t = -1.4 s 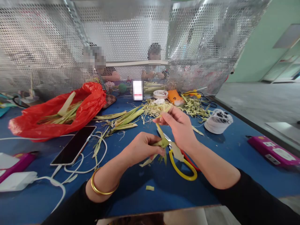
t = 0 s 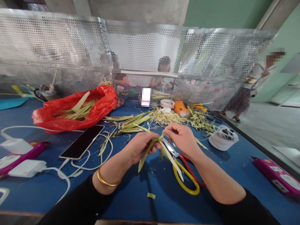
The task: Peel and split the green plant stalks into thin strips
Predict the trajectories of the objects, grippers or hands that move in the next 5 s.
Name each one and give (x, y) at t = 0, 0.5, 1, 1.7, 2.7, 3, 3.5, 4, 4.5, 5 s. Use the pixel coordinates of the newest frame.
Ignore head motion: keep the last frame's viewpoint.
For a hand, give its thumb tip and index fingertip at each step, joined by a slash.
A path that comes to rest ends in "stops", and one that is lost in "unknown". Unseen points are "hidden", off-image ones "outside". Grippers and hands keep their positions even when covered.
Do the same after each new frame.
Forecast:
pale green leaf strip knot: (158, 139) (151, 129) (151, 132) (153, 131) (154, 133) (154, 132) (162, 144) (163, 149) (159, 142) (155, 130)
left hand: (159, 135)/(162, 142) (155, 127)/(157, 129) (159, 130)/(160, 134) (155, 127)/(155, 131) (159, 134)/(155, 138) (158, 132)/(158, 137) (171, 151)/(164, 157) (172, 152)/(163, 161) (164, 135)/(161, 146) (159, 128)/(160, 131)
right hand: (164, 131)/(165, 135) (168, 132)/(167, 136) (154, 144)/(157, 151) (160, 134)/(159, 137) (166, 133)/(167, 139) (167, 134)/(169, 140) (158, 139)/(164, 142) (160, 133)/(164, 139) (163, 135)/(164, 140) (178, 125)/(176, 129)

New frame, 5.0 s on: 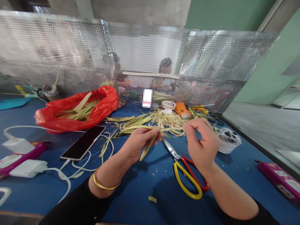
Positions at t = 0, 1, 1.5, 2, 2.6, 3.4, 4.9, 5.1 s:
pale green leaf strip knot: (157, 131) (158, 134) (157, 133) (158, 135) (158, 134) (160, 135) (164, 146) (164, 147)
left hand: (161, 130)/(162, 133) (163, 134)/(158, 130) (158, 128)/(160, 130) (160, 134)/(158, 133) (160, 132)/(161, 133) (162, 135)/(160, 134) (167, 149)/(168, 154) (167, 153)/(167, 157)
right hand: (181, 127)/(178, 130) (161, 145)/(159, 151) (159, 144)/(161, 149) (156, 150)/(157, 152) (164, 139)/(164, 140) (166, 140)/(165, 144) (160, 140)/(161, 143) (160, 141)/(164, 145)

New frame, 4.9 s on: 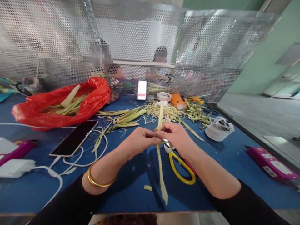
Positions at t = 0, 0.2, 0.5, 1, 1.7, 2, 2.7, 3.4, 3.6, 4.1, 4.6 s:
pale green leaf strip knot: (158, 137) (158, 138) (157, 137) (149, 122) (152, 127) (148, 122) (154, 126) (152, 128) (150, 126) (157, 133) (159, 137)
left hand: (162, 140)/(163, 145) (161, 144)/(162, 148) (163, 144)/(159, 150) (154, 124)/(155, 119) (155, 127)/(155, 123) (152, 123)/(153, 119) (158, 124)/(157, 128) (154, 124)/(153, 133) (150, 117)/(152, 127) (161, 131)/(158, 139) (163, 144)/(158, 151)
right hand: (154, 132)/(156, 135) (155, 133)/(158, 136) (156, 130)/(157, 134) (155, 131)/(154, 133) (151, 135)/(155, 142) (159, 131)/(159, 130) (161, 132)/(162, 140) (159, 135)/(159, 143) (160, 134)/(160, 142) (163, 124)/(161, 125) (156, 131)/(162, 137)

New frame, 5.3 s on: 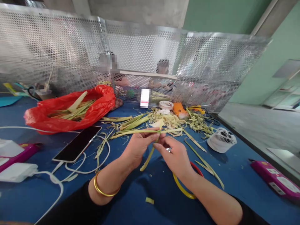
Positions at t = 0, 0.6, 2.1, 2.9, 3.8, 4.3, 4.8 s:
pale green leaf strip knot: (158, 133) (158, 134) (159, 137) (164, 152) (148, 136) (150, 138) (158, 138)
left hand: (163, 135)/(161, 129) (163, 135)/(160, 131) (164, 138)/(163, 140) (168, 152)/(165, 165) (151, 128)/(155, 131) (153, 131)/(158, 133) (160, 133)/(164, 139)
right hand: (155, 144)/(160, 150) (160, 142)/(159, 149) (165, 136)/(163, 134) (163, 139)/(167, 144) (154, 154)/(148, 147) (151, 155)/(147, 154) (167, 135)/(167, 137)

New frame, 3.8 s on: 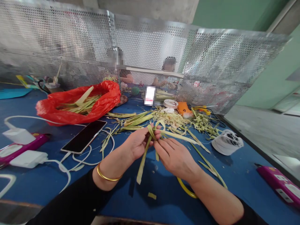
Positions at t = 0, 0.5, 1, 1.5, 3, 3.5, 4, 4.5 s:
pale green leaf strip knot: (152, 133) (154, 134) (163, 136) (166, 135) (159, 130) (159, 131) (161, 133) (163, 136)
left hand: (155, 125)/(160, 128) (158, 128)/(162, 130) (165, 130)/(169, 137) (168, 137)/(173, 135) (166, 132)/(164, 128) (167, 132)/(164, 128) (169, 134)/(167, 137) (168, 134)/(165, 138)
right hand: (158, 150)/(152, 144) (155, 151)/(151, 150) (172, 133)/(171, 135) (170, 131)/(169, 136) (163, 136)/(162, 141) (164, 138)/(164, 142) (167, 138)/(166, 140) (167, 137)/(168, 138)

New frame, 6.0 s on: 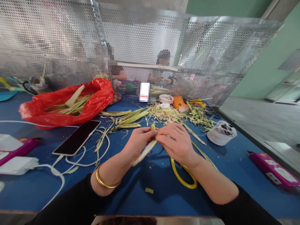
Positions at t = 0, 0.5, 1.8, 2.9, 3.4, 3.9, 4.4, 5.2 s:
pale green leaf strip knot: (153, 131) (160, 131) (157, 129) (156, 130) (160, 134) (154, 130) (151, 129) (153, 131)
left hand: (161, 131)/(160, 136) (164, 134)/(163, 139) (162, 134)/(162, 131) (159, 133)/(159, 130) (162, 137)/(161, 135) (156, 130)/(155, 130) (153, 130)/(152, 131) (154, 135)/(151, 134)
right hand: (160, 138)/(155, 141) (164, 130)/(167, 136) (160, 131)/(161, 131) (174, 121)/(170, 123) (177, 115)/(177, 120) (172, 120)/(168, 115) (170, 121)/(163, 119) (161, 131)/(160, 133)

